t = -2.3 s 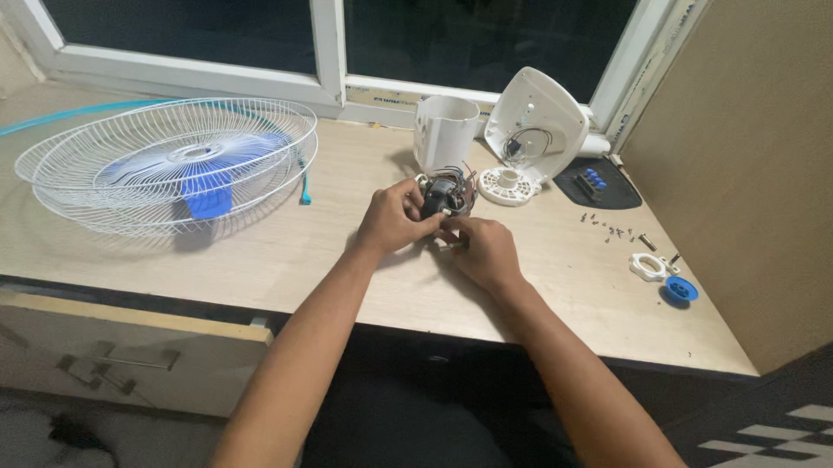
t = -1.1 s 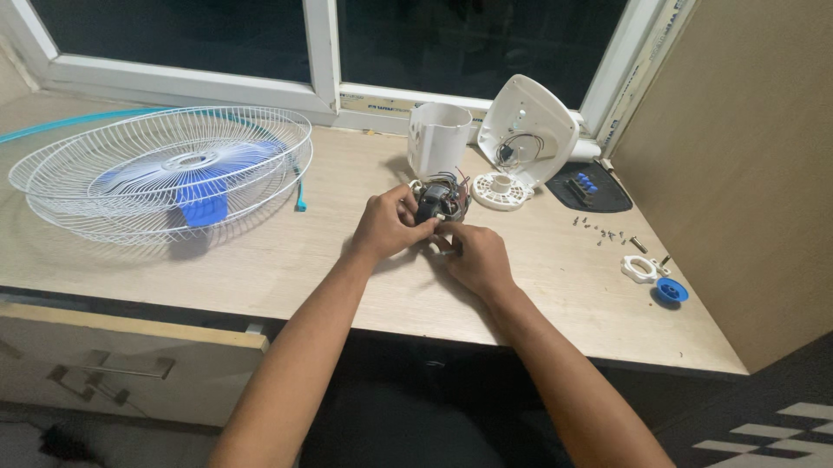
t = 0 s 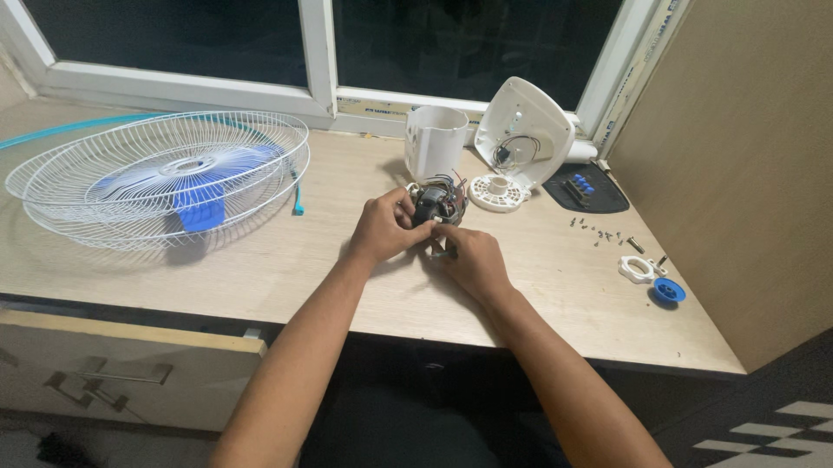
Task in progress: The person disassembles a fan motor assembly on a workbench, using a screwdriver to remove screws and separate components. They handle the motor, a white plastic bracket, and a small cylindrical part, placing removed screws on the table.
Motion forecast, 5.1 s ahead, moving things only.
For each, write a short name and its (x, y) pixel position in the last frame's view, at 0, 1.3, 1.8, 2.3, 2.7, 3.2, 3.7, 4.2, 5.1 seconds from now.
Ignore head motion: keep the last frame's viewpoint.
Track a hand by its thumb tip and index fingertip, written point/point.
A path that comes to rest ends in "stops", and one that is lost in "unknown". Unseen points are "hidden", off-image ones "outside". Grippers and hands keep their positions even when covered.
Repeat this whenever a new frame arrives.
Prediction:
green-handled screwdriver: (446, 248) (449, 245) (449, 243) (449, 246) (454, 245) (488, 236) (623, 242) (600, 241) (514, 191)
right hand: (432, 255)/(433, 232) (433, 250)/(438, 234) (436, 245)/(441, 234) (435, 251)/(440, 232) (439, 253)/(441, 230) (465, 226)/(463, 215) (621, 243)/(616, 230) (611, 248)/(607, 236) (504, 167)/(503, 179)

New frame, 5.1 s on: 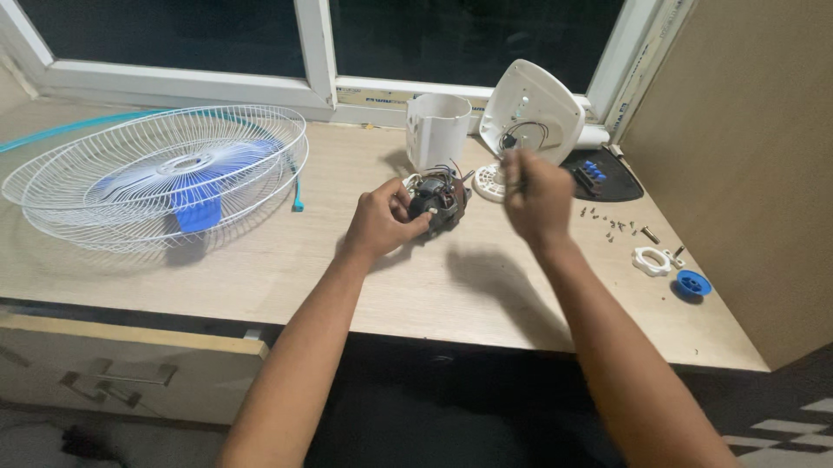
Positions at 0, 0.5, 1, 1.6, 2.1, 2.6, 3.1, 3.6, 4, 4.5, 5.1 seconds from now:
green-handled screwdriver: (519, 179) (500, 208) (482, 223) (470, 225) (470, 224) (467, 226) (466, 228) (467, 228) (467, 230) (478, 213) (514, 191)
black gearbox cover: (423, 207) (424, 205) (425, 207) (427, 210) (429, 211) (428, 214) (428, 216) (430, 215) (431, 217) (438, 203) (473, 171)
left hand: (428, 218)/(408, 209) (426, 217)/(405, 207) (423, 213)/(408, 195) (417, 205)/(408, 200) (416, 203)/(408, 201) (420, 203)/(411, 203) (426, 201)/(412, 203) (429, 200)/(417, 190) (429, 210)/(415, 196) (425, 188)/(412, 186) (421, 191)/(411, 182)
right hand: (508, 155)/(507, 167) (477, 202)/(478, 202) (457, 228)/(453, 226) (444, 230)/(444, 226) (447, 226)/(444, 224) (441, 232)/(441, 233) (439, 233)/(437, 231) (438, 234)/(438, 234) (437, 233)/(437, 230) (449, 213)/(448, 218) (479, 183)/(480, 179)

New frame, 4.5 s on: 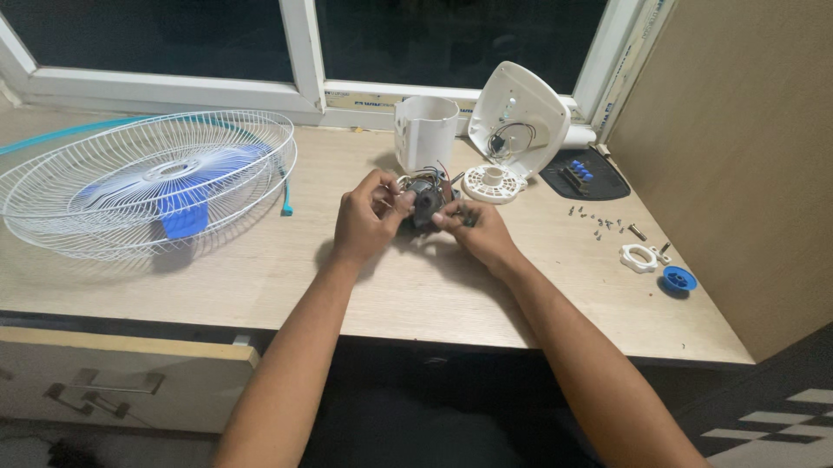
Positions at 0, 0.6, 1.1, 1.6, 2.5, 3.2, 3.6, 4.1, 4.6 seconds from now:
green-handled screwdriver: (466, 217) (502, 195) (484, 207) (481, 212) (505, 206) (470, 219) (449, 225) (456, 224) (479, 212)
black gearbox cover: (427, 208) (461, 176) (430, 206) (433, 203) hidden (514, 215) stops
small cream cylindrical pin: hidden (414, 212) hidden hidden (415, 211) (415, 213) (420, 217) (425, 216) (438, 211)
left hand: (413, 193)/(400, 191) (409, 196)/(399, 187) (416, 203)/(413, 182) (411, 199)/(407, 185) (400, 192)/(392, 195) (395, 195)/(401, 190) (406, 206)/(411, 193) (421, 231)/(415, 204) (414, 222)/(411, 201)
right hand: (438, 218)/(437, 222) (467, 188)/(468, 184) (445, 214)/(446, 200) (447, 208)/(447, 199) (499, 221)/(508, 210) (442, 225)/(436, 207) (428, 226)/(428, 208) (430, 223)/(429, 211) (450, 198)/(451, 196)

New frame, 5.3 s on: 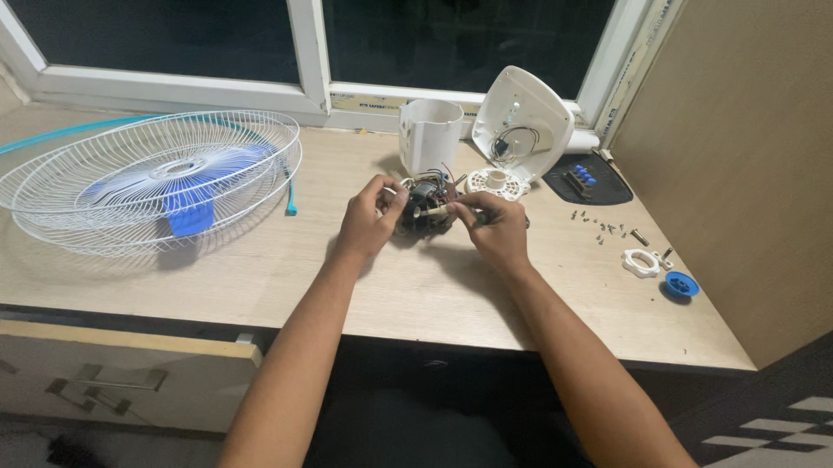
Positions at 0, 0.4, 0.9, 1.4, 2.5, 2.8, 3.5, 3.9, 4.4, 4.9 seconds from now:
green-handled screwdriver: (482, 217) (500, 206) (514, 201) (435, 241) (471, 222) (484, 220) (513, 217) (502, 212) (480, 221) (474, 227)
small cream cylindrical pin: (436, 211) (465, 200) (499, 227) (499, 227) hidden hidden (489, 225) (469, 200) (443, 212) (442, 215)
left hand: (406, 192)/(401, 194) (412, 199)/(405, 197) (401, 197)/(406, 200) (407, 203)/(406, 201) (430, 226)/(425, 192) (434, 228)/(428, 203) (433, 224)/(423, 201) (433, 225)/(423, 203) (434, 229)/(424, 206) (437, 233)/(431, 212)
right hand: (452, 206)/(454, 202) (481, 188)/(479, 189) (512, 202)/(513, 199) (433, 226)/(425, 208) (443, 211)/(440, 209) (443, 209)/(441, 205) (501, 233)/(516, 226) (482, 206)/(483, 200) (466, 216)/(458, 201) (462, 218)/(451, 207)

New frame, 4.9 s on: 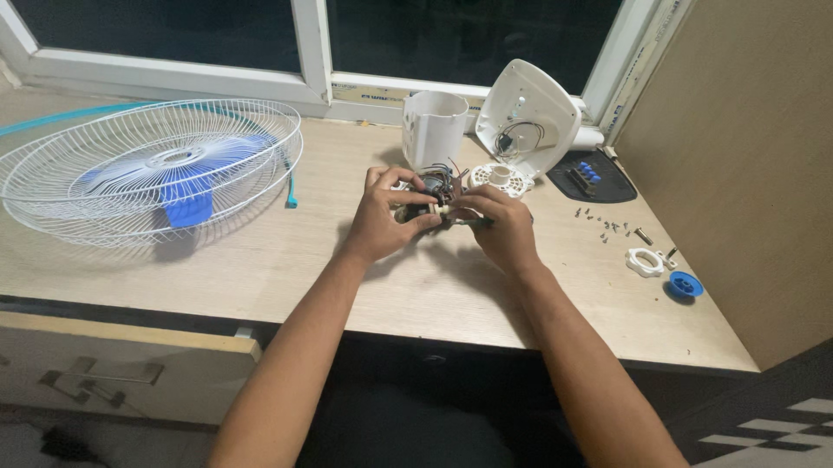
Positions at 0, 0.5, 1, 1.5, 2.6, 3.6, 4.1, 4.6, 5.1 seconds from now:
fan motor: (435, 198) (436, 199) (434, 198) (438, 202) (455, 202) (432, 200) stops
green-handled screwdriver: (476, 222) (496, 207) (524, 206) (491, 215) (489, 212) (475, 197) (472, 197) stops
small cream cylindrical pin: (445, 209) (457, 191) (509, 218) hidden hidden hidden hidden hidden (522, 225)
white plastic bracket: (398, 198) (397, 194) (396, 187) (401, 190) (418, 231) (403, 223) (407, 229) (409, 236) (404, 209)
left hand: (439, 227)/(434, 206) (431, 203)/(420, 183) (407, 194)/(400, 205) (421, 203)/(414, 211) (412, 188)/(402, 178) (409, 237)/(393, 203) (394, 240)/(411, 213) (408, 236)/(398, 219) (420, 221)/(391, 204)
right hand: (464, 213)/(454, 201) (474, 193)/(474, 186) (516, 215)/(526, 209) (464, 201)/(471, 182) (466, 221)/(473, 194) (456, 210)/(454, 187) (451, 209)/(446, 186) (447, 207)/(442, 182) (447, 205)/(444, 179)

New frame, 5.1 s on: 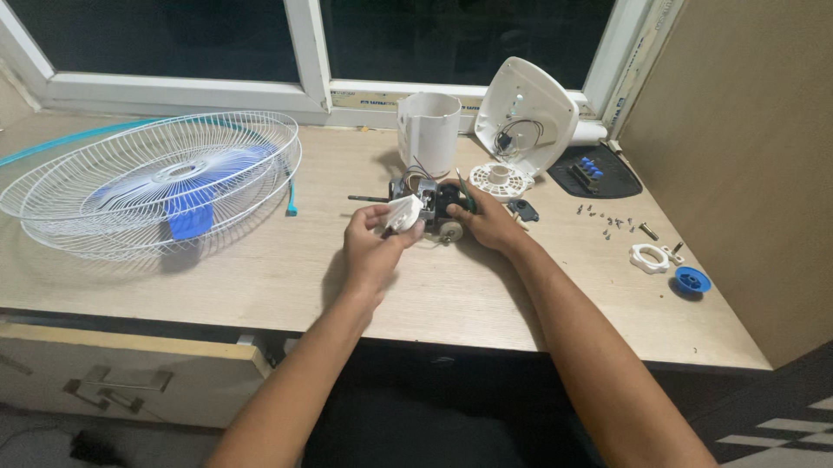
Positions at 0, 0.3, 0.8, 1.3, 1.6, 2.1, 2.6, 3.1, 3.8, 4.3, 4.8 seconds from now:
white plastic bracket: (404, 214) (383, 217) (383, 244) (398, 256) (398, 261) (402, 266) (403, 266) (413, 274) (431, 276) (413, 265) (417, 274)
left hand: (419, 226)/(391, 209) (398, 211)/(369, 208) (384, 237)/(361, 219) (402, 250)/(380, 254) (401, 258)/(377, 261) (402, 264)/(387, 259) (405, 267)/(397, 254) (411, 278)/(403, 264) (427, 287)/(420, 268) (409, 262)/(400, 252) (432, 235)/(421, 221)
right hand: (447, 208)/(444, 182) (445, 212)/(442, 185) (445, 218)/(440, 190) (449, 210)/(449, 186) (449, 226)/(454, 192) (454, 221)/(451, 211) (453, 228)/(450, 221) (457, 216)/(455, 213) stops

